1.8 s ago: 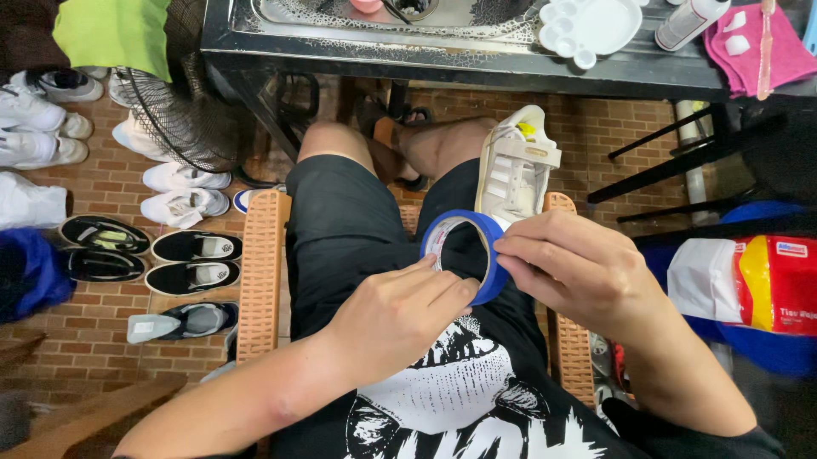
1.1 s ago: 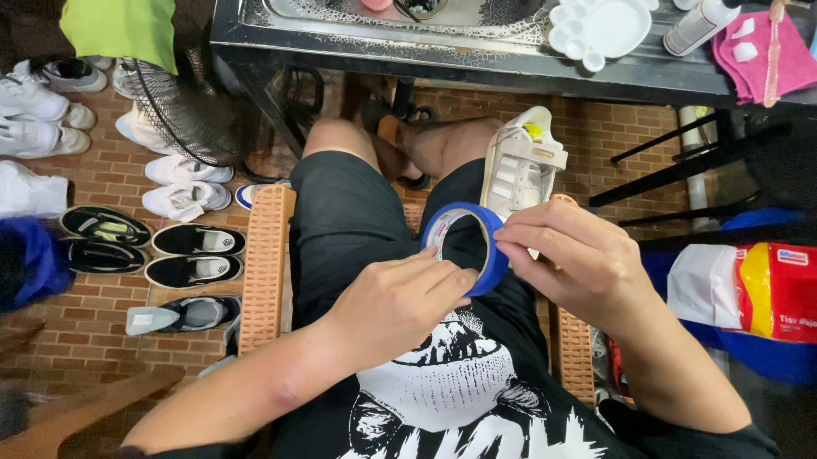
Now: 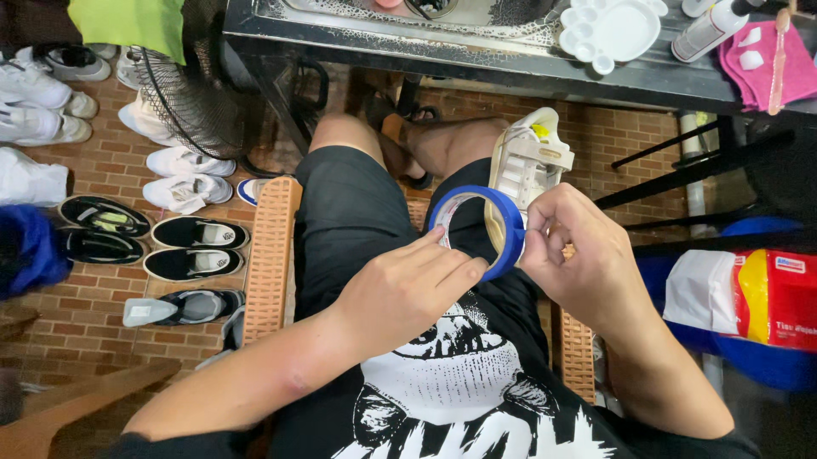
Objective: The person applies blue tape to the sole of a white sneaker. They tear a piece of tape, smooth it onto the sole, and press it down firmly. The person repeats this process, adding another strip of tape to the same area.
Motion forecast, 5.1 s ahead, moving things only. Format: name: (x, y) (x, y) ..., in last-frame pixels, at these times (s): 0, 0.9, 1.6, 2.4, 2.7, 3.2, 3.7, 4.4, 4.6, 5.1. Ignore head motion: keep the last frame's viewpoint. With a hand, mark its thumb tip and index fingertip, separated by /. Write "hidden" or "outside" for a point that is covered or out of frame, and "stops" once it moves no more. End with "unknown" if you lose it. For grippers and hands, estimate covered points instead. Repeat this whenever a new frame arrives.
blue tape roll: (475, 233) (479, 218) (441, 242) (402, 267) (399, 265) (404, 291) (419, 302) (415, 297) (415, 288) (414, 300)
strip of blue tape: hidden hidden (504, 237) (482, 235) (478, 252) (491, 268) (509, 286) (471, 278) (467, 276) (523, 269)
left hand: (462, 264)/(475, 271) (462, 241)/(478, 248) (434, 292)/(421, 269) (418, 291)/(378, 299) (416, 286)/(400, 267) (440, 281)/(426, 290) (455, 284)/(453, 293) (448, 276)/(444, 282) (446, 283)/(443, 282) (442, 282)/(438, 284)
right hand: (534, 230)/(537, 238) (541, 227)/(546, 234) (534, 231)/(538, 233) (557, 216)/(557, 216) (542, 248)/(544, 249) (551, 259)/(548, 262) (564, 283)/(538, 248) (457, 291)/(450, 271) (456, 287)/(450, 271) (453, 283)/(457, 294)

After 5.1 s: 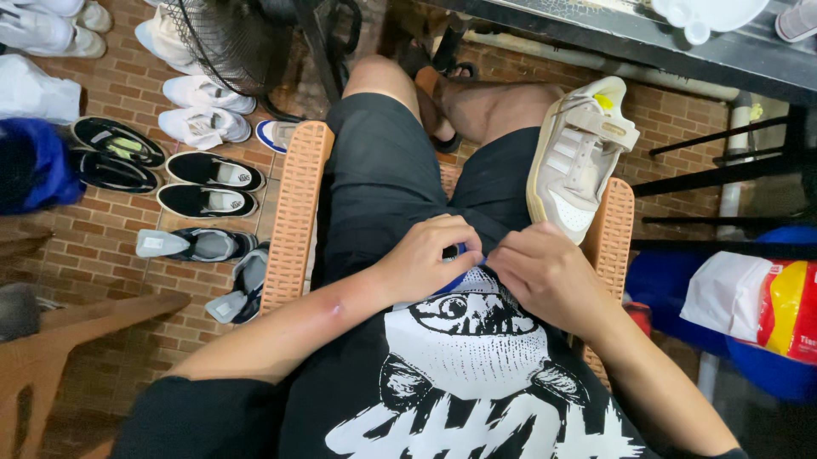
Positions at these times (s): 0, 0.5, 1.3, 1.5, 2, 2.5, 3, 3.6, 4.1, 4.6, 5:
blue tape roll: (449, 273) (428, 255) (386, 115) (377, 84) outside outside stops
strip of blue tape: (575, 255) (659, 257) (621, 229) (617, 224) (619, 220) (646, 219) (609, 232) (597, 219) (581, 230) (527, 250) (545, 304)
left hand: (480, 257)/(475, 258) (437, 226)/(444, 239) (365, 94)/(389, 65) (341, 69)/(391, 24) outside (506, 41)/(513, 49) (606, 216)/(601, 217) (583, 202)/(576, 206) (540, 198)/(538, 201) (498, 194)/(499, 196) (504, 198)/(496, 206)
right hand: (493, 260)/(496, 271) (658, 250)/(650, 247) (636, 225)/(629, 250) (629, 220)/(624, 243) (630, 218)/(626, 241) (633, 196)/(633, 208) (614, 223)/(630, 233) (628, 221)/(622, 226) (635, 240)/(632, 259) (580, 296)/(578, 309) (589, 348)/(595, 349)

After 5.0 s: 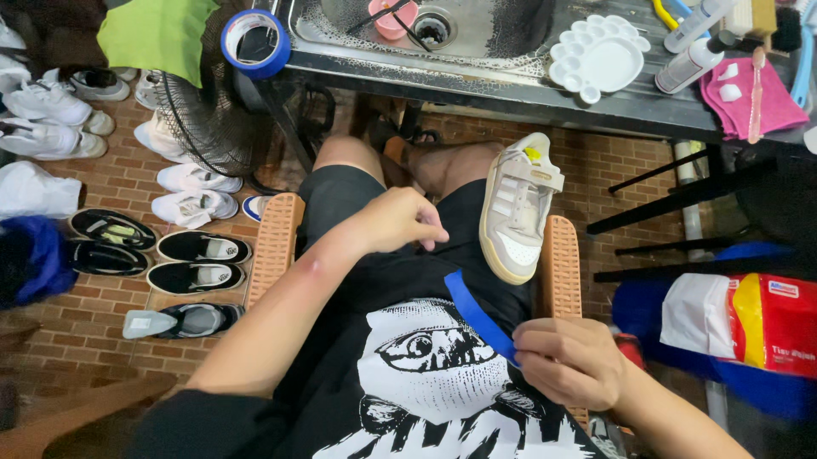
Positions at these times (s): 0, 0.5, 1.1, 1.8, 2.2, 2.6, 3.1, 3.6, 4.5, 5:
strip of blue tape: (479, 319) (600, 313) (602, 267) (537, 223) (512, 194) (500, 176) (508, 185) (514, 200) (502, 215) (504, 215)
white and beige strap sneaker: (518, 207) (522, 215) (478, 197) (505, 250) stops
left hand: (447, 235)/(442, 243) (500, 236)/(549, 255) (484, 229)/(501, 164) (515, 199)/(463, 184) (500, 192)/(469, 161) (502, 186)/(491, 159) (487, 192)/(467, 154) (499, 198)/(498, 203) (488, 228)/(486, 222) (496, 233)/(495, 227)
right hand: (520, 354)/(525, 354) (631, 334)/(634, 332) (631, 288)/(616, 273) (563, 235)/(548, 227) (525, 206)/(515, 197) (509, 190)/(499, 179) (523, 187)/(512, 196) (529, 200)/(526, 245) (517, 213)/(514, 244) (521, 213)/(517, 242)

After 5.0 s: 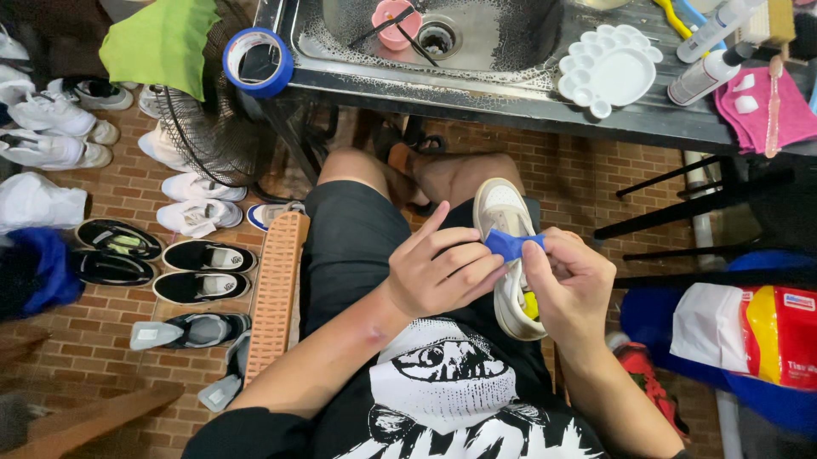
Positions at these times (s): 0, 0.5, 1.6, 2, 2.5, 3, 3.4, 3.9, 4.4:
strip of blue tape: (511, 245) (506, 239) (471, 247) (507, 252) (504, 245) (509, 267) (508, 249) (497, 244) (509, 230)
left hand: (502, 266)/(501, 260) (488, 251)/(489, 251) (461, 225)/(445, 218) (498, 252)/(491, 232) (487, 226)/(499, 224) (497, 255)/(512, 246) (488, 245)/(499, 236) (477, 235)/(484, 222) (471, 228)/(474, 216)
right hand: (527, 241)/(524, 270) (524, 236)/(516, 254) (514, 292)/(501, 280) (520, 253)/(538, 231) (512, 247)/(511, 226) (515, 251)/(492, 224) (516, 253)/(503, 226) (509, 252)/(504, 235) (518, 235)/(523, 232)

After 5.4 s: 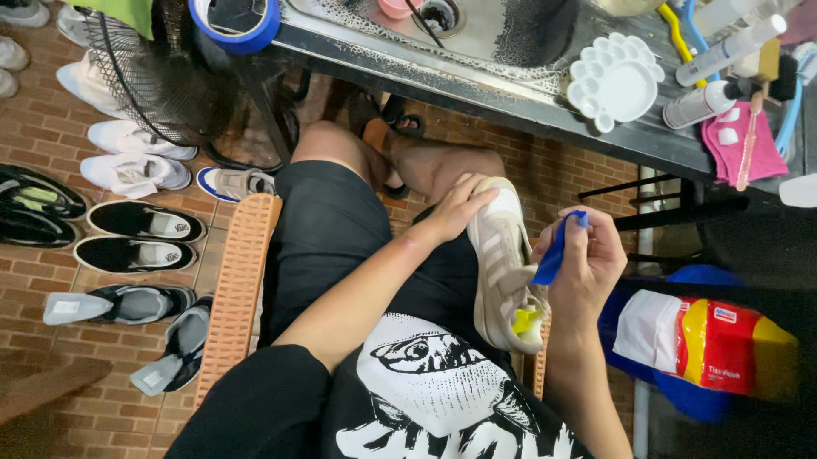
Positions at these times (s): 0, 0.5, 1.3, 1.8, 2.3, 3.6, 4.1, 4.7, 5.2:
strip of blue tape: (554, 251) (571, 269) (514, 247) (505, 250) (501, 251) (509, 263) (532, 291) (530, 293) (533, 297)
white and beige strap sneaker: (506, 265) (523, 275) (492, 272) (492, 265) (492, 263) (497, 265) (505, 266) (511, 277) (513, 269)
left hand: (496, 187)/(498, 182) (529, 203)/(528, 176) (509, 203)/(498, 174) (498, 204)/(487, 175) (496, 198)/(485, 173) (505, 214)/(503, 181) (507, 221)/(508, 186) (521, 245)/(516, 197) (514, 241)/(516, 206)
right hand: (575, 214)/(562, 212) (581, 235)/(568, 236) (525, 225)/(519, 221) (516, 224)/(512, 225) (511, 225)/(508, 228) (510, 242)/(521, 233) (551, 258)/(549, 256) (530, 253)/(540, 265) (529, 259)/(542, 273)

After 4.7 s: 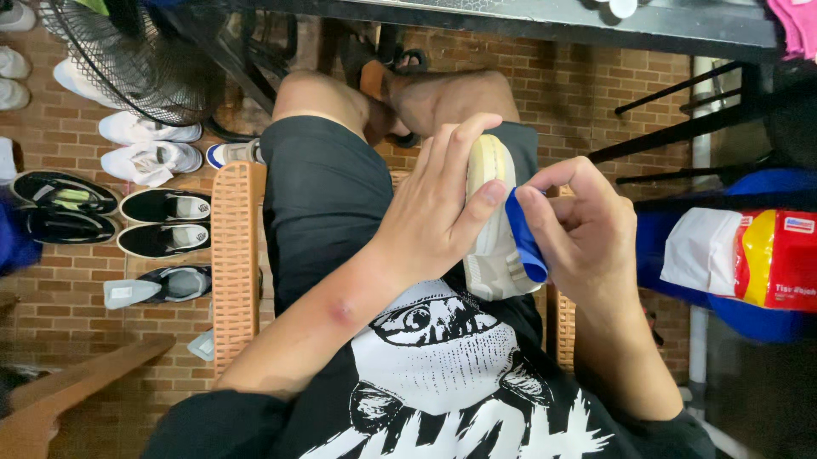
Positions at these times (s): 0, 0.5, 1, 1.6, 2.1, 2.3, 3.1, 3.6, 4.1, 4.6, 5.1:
strip of blue tape: (523, 237) (526, 242) (527, 242) (532, 245) (529, 247) (529, 248) (527, 262) (524, 269) (522, 283) (486, 241) (489, 259)
white and beige strap sneaker: (494, 222) (496, 212) (496, 212) (497, 211) (497, 213) (498, 214) (500, 217) (504, 228) (504, 235) (492, 217) (483, 237)
left hand: (498, 182)/(495, 123) (487, 179)/(496, 135) (490, 180)/(495, 136) (492, 185)/(490, 137) (494, 185)/(491, 141) (495, 188)/(493, 142) (495, 205)/(495, 147) (498, 220)/(493, 156) (497, 231)/(502, 164) (455, 185)/(483, 128) (463, 214)/(499, 148)
right hand: (520, 190)/(534, 203) (518, 197)/(535, 212) (517, 194)/(535, 212) (522, 194)/(541, 216) (518, 198)/(541, 220) (517, 199)/(541, 218) (515, 211)/(534, 221) (515, 227)/(526, 218) (515, 246)/(517, 187) (520, 253)/(533, 200) (495, 239)/(507, 216)

